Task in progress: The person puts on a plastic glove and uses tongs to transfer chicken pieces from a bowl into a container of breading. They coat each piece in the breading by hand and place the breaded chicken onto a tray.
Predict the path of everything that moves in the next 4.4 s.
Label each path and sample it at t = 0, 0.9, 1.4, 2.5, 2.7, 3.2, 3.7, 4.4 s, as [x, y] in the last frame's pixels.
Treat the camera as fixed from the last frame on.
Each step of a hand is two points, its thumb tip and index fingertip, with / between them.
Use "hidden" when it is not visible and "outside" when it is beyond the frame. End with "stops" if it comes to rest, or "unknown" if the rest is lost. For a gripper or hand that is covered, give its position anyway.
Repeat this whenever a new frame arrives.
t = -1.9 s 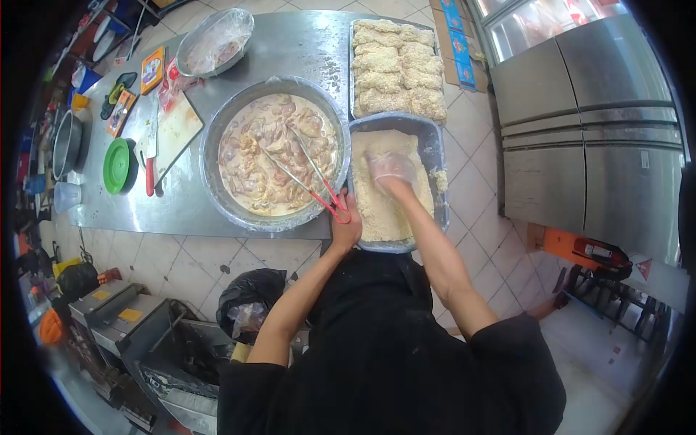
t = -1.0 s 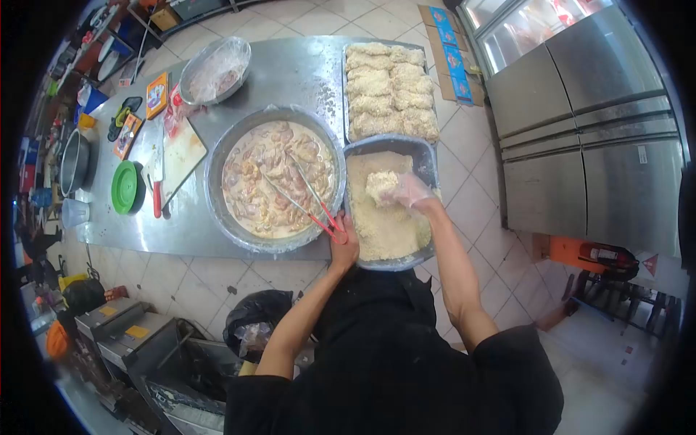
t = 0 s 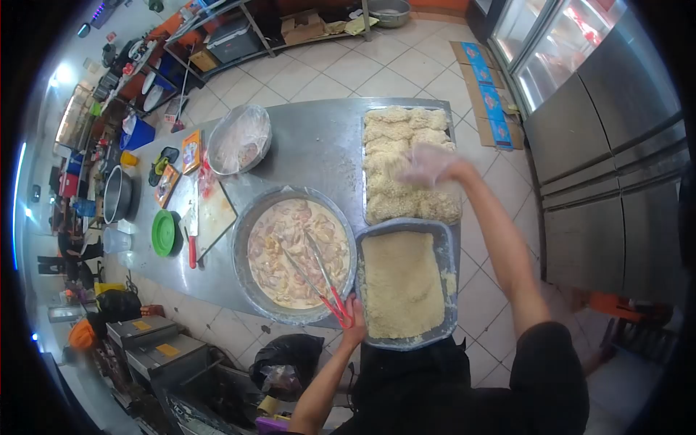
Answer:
red-handled metal tongs: [321, 285] [321, 285] [315, 280] [315, 244] [315, 239] [331, 232] [322, 221] [446, 273]
chicken piece: hidden hidden hidden hidden hidden hidden [280, 251] [380, 265]
right hand: [393, 175]/[414, 170] [358, 165]/[375, 161] [315, 290]/[311, 270] [318, 259]/[322, 252] [324, 261]/[324, 247] [331, 249]/[331, 234] [327, 231]/[329, 223] [460, 316]/[460, 292]

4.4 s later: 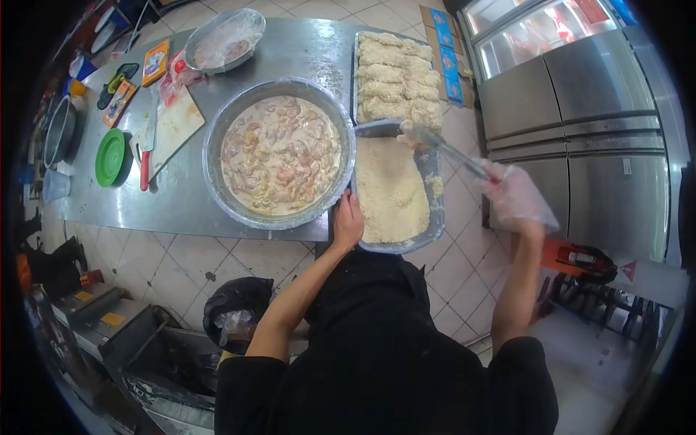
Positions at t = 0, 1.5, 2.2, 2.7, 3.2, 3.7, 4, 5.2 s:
red-handled metal tongs: [457, 156] [324, 178] stops
chicken piece: [409, 136] [402, 169] [393, 171] [395, 169] [392, 176] [390, 174] [394, 170] [416, 152]
right hand: [483, 184]/[479, 165] [422, 168]/[411, 169] [380, 160]/[388, 159] [390, 158]/[397, 159] [389, 173]/[395, 160] [417, 174]/[403, 176] [392, 141]/[398, 157] [416, 158]/[416, 141]

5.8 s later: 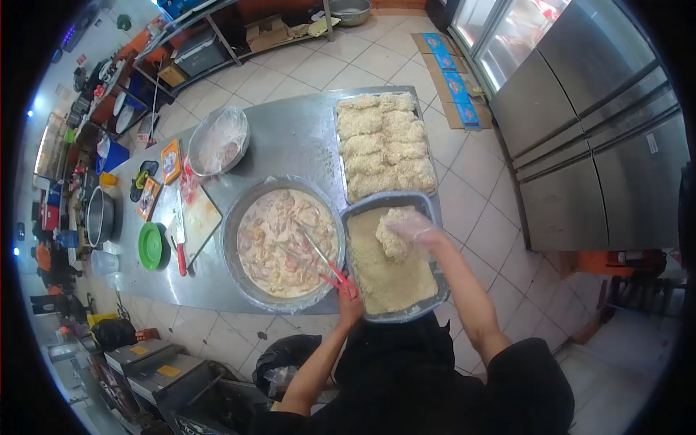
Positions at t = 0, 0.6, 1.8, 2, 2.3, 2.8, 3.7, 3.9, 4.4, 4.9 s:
red-handled metal tongs: [324, 264] [324, 264] [306, 255] [310, 245] [300, 260] [299, 261] [315, 230] [310, 213] [310, 246] [396, 227]
chicken piece: [393, 233] [363, 121] [358, 123] stops
chicken piece: hidden hidden hidden hidden hidden hidden hidden hidden [283, 253] [348, 222]
right hand: [389, 219]/[386, 218] [381, 111]/[382, 105] [313, 274]/[313, 249] [318, 262]/[322, 249] [304, 274]/[301, 261] [300, 278]/[309, 269] [329, 250]/[328, 240] [319, 234]/[319, 223] [314, 257]/[315, 246] [426, 250]/[431, 231]

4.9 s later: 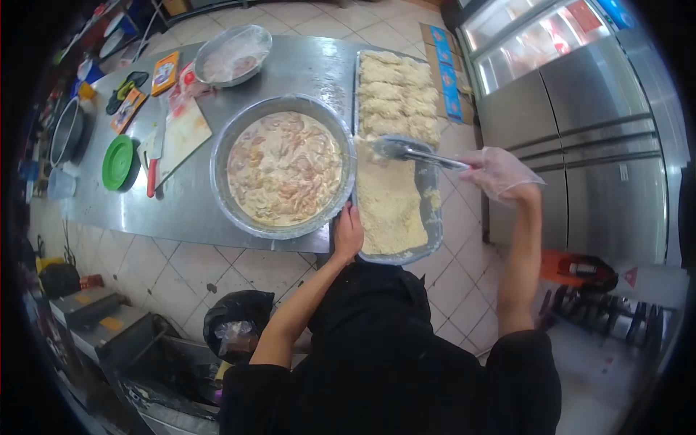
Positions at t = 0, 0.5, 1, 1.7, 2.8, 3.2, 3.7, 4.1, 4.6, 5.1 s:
red-handled metal tongs: [426, 157] [399, 190] [322, 194] stops
chicken piece: [368, 150] [394, 179] [394, 179] [394, 179] [397, 186] [406, 167] [391, 179] [395, 168] [401, 169] [399, 181]
right hand: [464, 173]/[464, 162] [420, 212]/[423, 196] [401, 190]/[404, 194] [429, 177]/[416, 181] [388, 180]/[398, 176] [403, 174]/[416, 168] [411, 191]/[402, 195] [387, 157]/[392, 162] [398, 168]/[401, 182] [395, 190]/[406, 186]

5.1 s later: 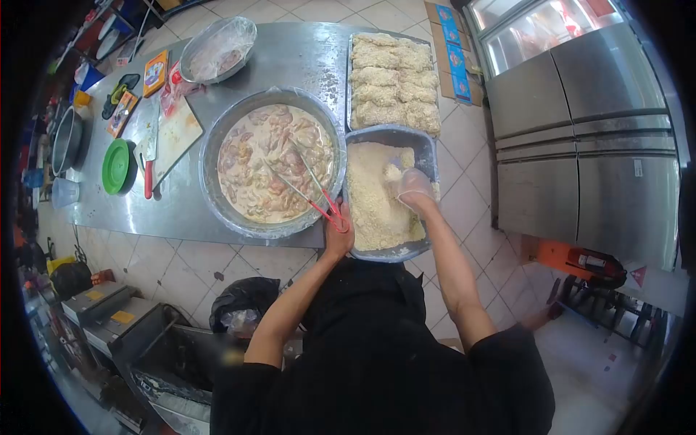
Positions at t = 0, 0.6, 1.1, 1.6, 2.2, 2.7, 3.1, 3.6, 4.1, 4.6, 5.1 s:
red-handled metal tongs: [312, 191] [312, 191] [312, 191] [312, 191] [312, 191] [312, 191] [295, 169] [285, 133] [316, 133] [298, 157] [314, 144]
chicken piece: [395, 173] [413, 144] [381, 42] [379, 37] [380, 40] [379, 37] hidden hidden hidden hidden hidden
chicken piece: hidden hidden hidden hidden hidden hidden hidden hidden hidden [271, 140] [296, 132]
right hand: [390, 184]/[403, 178] [421, 145]/[430, 136] [376, 30]/[380, 38] [387, 30]/[395, 33] [366, 43]/[369, 38] [307, 167]/[307, 159] [311, 173]/[316, 169] [296, 130]/[302, 127] [323, 143]/[326, 128] [302, 174]/[311, 159] [328, 154]/[342, 149]

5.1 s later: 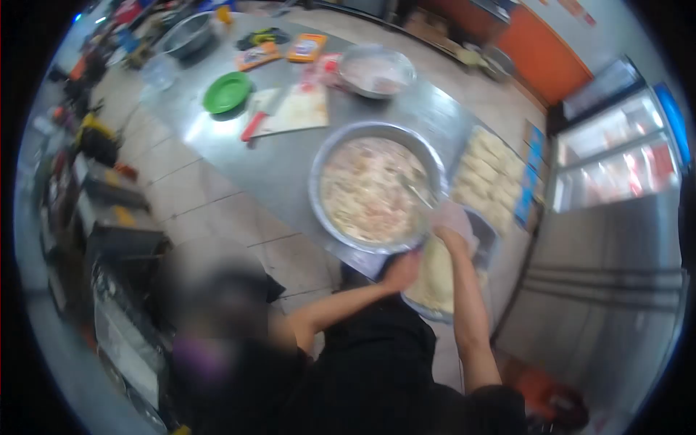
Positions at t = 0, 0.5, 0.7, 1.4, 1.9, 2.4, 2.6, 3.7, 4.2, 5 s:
red-handled metal tongs: [420, 196] [442, 197] [474, 213] [456, 261] [404, 227] stops
chicken piece: [403, 177] [419, 177] [445, 187] [467, 243] [467, 243] [467, 243] [467, 243] [467, 243] [467, 265] [450, 267]
right hand: [433, 209]/[442, 211] [453, 215]/[450, 211] [484, 231]/[481, 229] [465, 281]/[479, 264] [441, 257]/[449, 240] [468, 269]/[456, 263] [482, 249]/[475, 249] [471, 232]/[471, 235] [465, 255]/[468, 266] [446, 250]/[452, 252]

